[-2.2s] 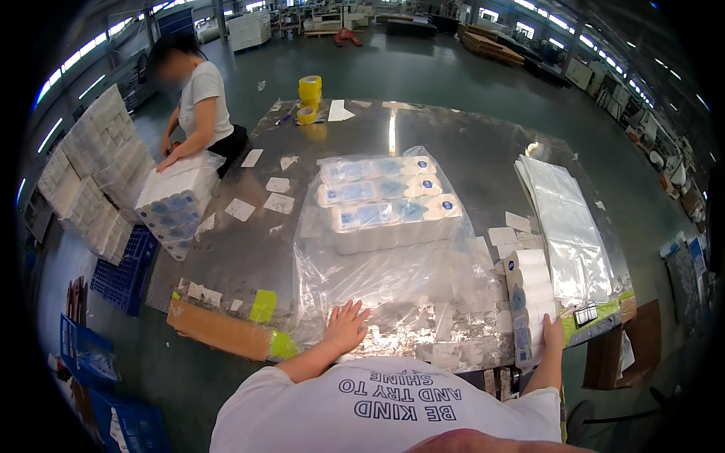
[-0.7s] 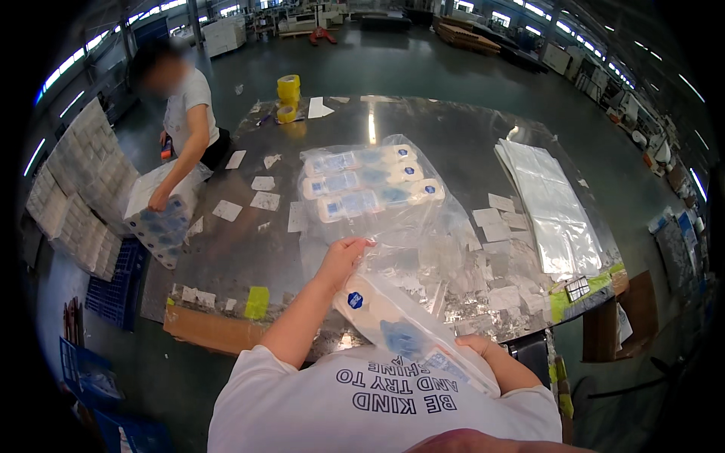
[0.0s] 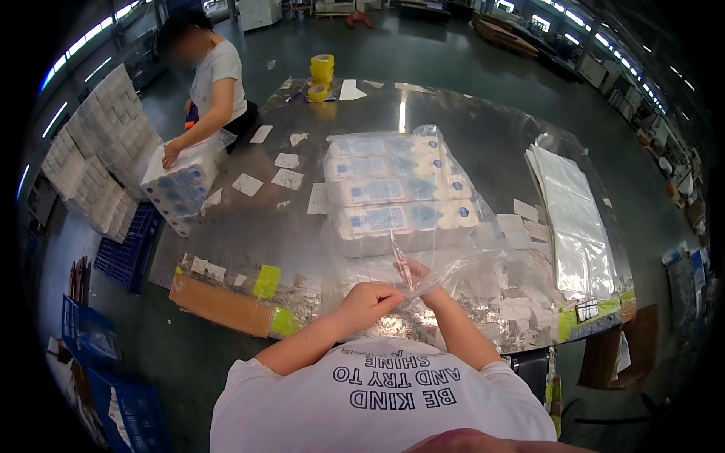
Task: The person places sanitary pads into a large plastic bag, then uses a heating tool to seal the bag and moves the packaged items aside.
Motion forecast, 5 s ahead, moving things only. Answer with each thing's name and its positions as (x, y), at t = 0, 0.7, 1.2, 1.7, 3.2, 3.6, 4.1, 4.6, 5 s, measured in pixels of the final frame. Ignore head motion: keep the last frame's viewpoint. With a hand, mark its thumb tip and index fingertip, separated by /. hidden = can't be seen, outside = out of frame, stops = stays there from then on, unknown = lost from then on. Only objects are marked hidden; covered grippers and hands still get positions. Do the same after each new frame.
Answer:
white and blue wrapped pack: hidden hidden hidden hidden (534, 293) (531, 298) (494, 320) (490, 332) (442, 333)
left hand: (398, 301)/(402, 298) (356, 301)/(360, 285) (356, 301)/(360, 286) (355, 301)/(360, 287) (352, 302)/(357, 288) (354, 301)/(360, 286) (349, 300)/(356, 286) (368, 291)/(367, 290) (393, 247)/(398, 247)
right hand: (401, 272)/(398, 260) (416, 315)/(421, 296) unknown

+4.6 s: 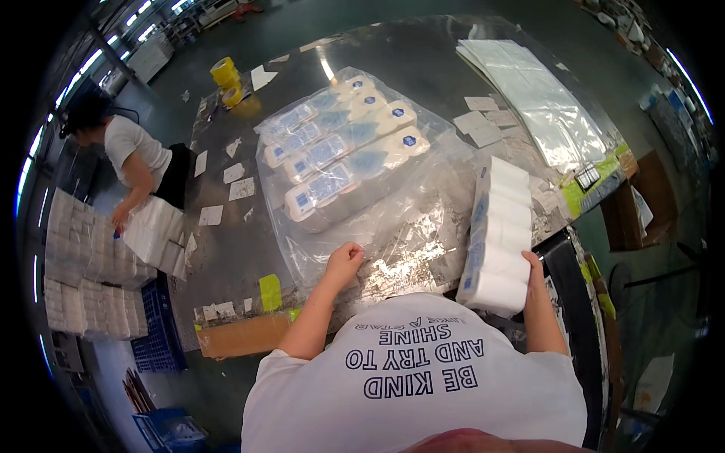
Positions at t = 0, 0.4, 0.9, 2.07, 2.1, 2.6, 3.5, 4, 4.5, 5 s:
large clear plastic bag: (360, 187) (354, 166) (342, 183) (353, 177) stops
white and blue wrapped pack: (497, 238) (449, 261) (474, 227) (374, 198) stops
left hand: (361, 253)/(360, 252) (355, 203)/(360, 200) (362, 244)/(366, 236) (364, 267)/(358, 249) (364, 267)/(358, 249) (365, 265)/(364, 252) (354, 266)/(353, 252) stops
right hand: (525, 253)/(507, 248) (491, 265)/(473, 270) (465, 233)/(447, 234) (431, 251)/(428, 230) (432, 253)/(430, 232) (432, 256)/(432, 236) (443, 266)/(437, 249) stops

